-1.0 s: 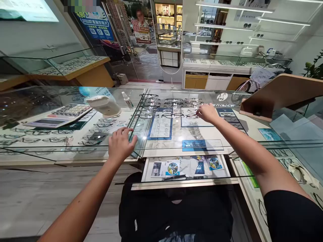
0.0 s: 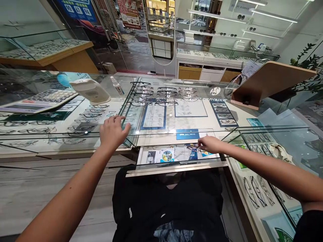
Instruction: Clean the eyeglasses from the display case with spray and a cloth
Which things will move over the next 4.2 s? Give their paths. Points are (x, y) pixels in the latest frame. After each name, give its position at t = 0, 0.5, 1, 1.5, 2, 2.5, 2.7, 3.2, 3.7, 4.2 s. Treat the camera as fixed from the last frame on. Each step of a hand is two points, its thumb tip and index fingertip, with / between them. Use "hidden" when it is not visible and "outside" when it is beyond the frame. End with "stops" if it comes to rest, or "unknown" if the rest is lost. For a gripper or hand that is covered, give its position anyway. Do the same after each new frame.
thin dark-rimmed eyeglasses: (193, 147) (194, 126) (199, 122) (200, 125) (201, 125) stops
light thin-framed eyeglasses: (187, 89) (187, 89) (187, 89) (187, 89) (187, 89) (187, 86) (185, 86) (180, 75) (182, 147) (186, 123)
left hand: (129, 123)/(125, 118) (128, 118)/(124, 117) (127, 118)/(123, 118) (127, 118)/(123, 118) (126, 119)/(122, 118) (125, 118)/(122, 118) (124, 118)/(122, 118) (124, 119)/(123, 118) (151, 135)/(149, 127) (153, 140)/(149, 126)
right hand: (200, 148)/(199, 147) (199, 126)/(199, 126) (201, 124)/(202, 122) (203, 125)/(202, 123) (187, 130)/(190, 133) (184, 87)/(186, 89) (184, 89)/(186, 90) (182, 87)/(183, 80) (177, 160)/(185, 155) (183, 135)/(187, 124)

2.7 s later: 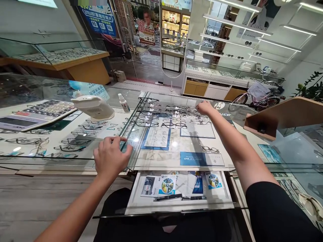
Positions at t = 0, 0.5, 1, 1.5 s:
light thin-framed eyeglasses: (197, 107) (195, 99) (195, 196) (195, 149)
left hand: (128, 144)/(125, 141) (128, 145)/(127, 142) (157, 168)/(154, 155) (157, 173)/(155, 154)
right hand: (195, 110)/(197, 111) (196, 112)/(197, 103) (191, 224)/(196, 203) (191, 163)/(196, 149)

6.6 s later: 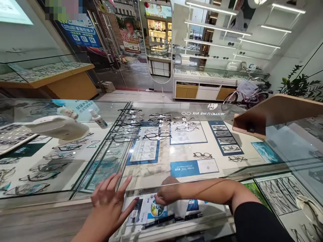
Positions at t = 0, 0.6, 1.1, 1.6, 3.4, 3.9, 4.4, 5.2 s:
thin metal-framed eyeglasses: (182, 120) (182, 120) (182, 118) (181, 116) (194, 130) stops
right hand: (155, 199)/(164, 198) (165, 135)/(188, 145) (185, 120)/(185, 124) (184, 127)/(182, 121) (192, 134)/(195, 131) (193, 133)/(196, 130) (170, 186)/(176, 186) (183, 125)/(185, 127)

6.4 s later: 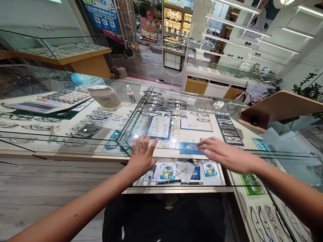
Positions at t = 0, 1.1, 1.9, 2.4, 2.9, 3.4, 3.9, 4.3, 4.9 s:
pale wire-framed eyeglasses: (198, 146) (202, 127) stops
light wire-rimmed eyeglasses: (194, 113) (194, 113) (194, 113) (194, 113) (194, 113) (197, 116) (179, 166) (188, 149) (206, 134)
right hand: (204, 151)/(195, 153) (202, 129)/(203, 126) (203, 127)/(204, 127) (167, 167)/(172, 166) (198, 120)/(199, 116) (197, 121)/(198, 116) (187, 172)/(180, 170) (184, 157)/(189, 150) (203, 138)/(206, 136)

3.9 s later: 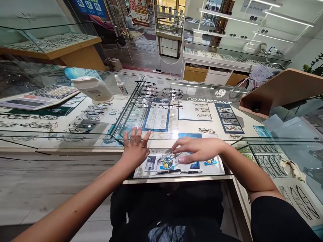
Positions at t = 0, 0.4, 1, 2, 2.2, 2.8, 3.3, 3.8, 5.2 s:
light wire-rimmed eyeglasses: (169, 157) (185, 139) (204, 124) stops
black-framed eyeglasses: (171, 106) (171, 106) (171, 106) (171, 106) (171, 106) (171, 106) (167, 106) (164, 159) (186, 132)
right hand: (178, 163)/(173, 160) (182, 147)/(187, 141) (202, 128)/(205, 125) (207, 131)/(207, 131) (202, 130)/(203, 129) (162, 135)/(168, 137) (169, 110)/(172, 113) (171, 167)/(171, 162) (184, 138)/(187, 135)

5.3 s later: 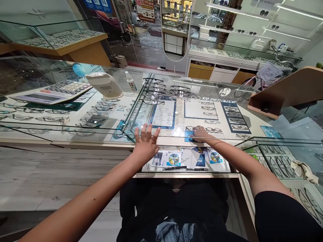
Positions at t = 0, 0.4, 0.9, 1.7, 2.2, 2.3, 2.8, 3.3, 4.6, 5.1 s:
dark-framed eyeglasses: (180, 95) (180, 95) (179, 96) (178, 145) (183, 160) (181, 159) (195, 128) (193, 121) (191, 121) (191, 121)
right hand: (190, 135)/(193, 132) (180, 158)/(184, 155) (178, 108)/(180, 106) (180, 164)/(177, 144) (186, 188)/(184, 157) (187, 184)/(183, 156) (187, 138)/(193, 128) (188, 127)/(192, 121) (175, 111)/(178, 116) (177, 101)/(178, 100)

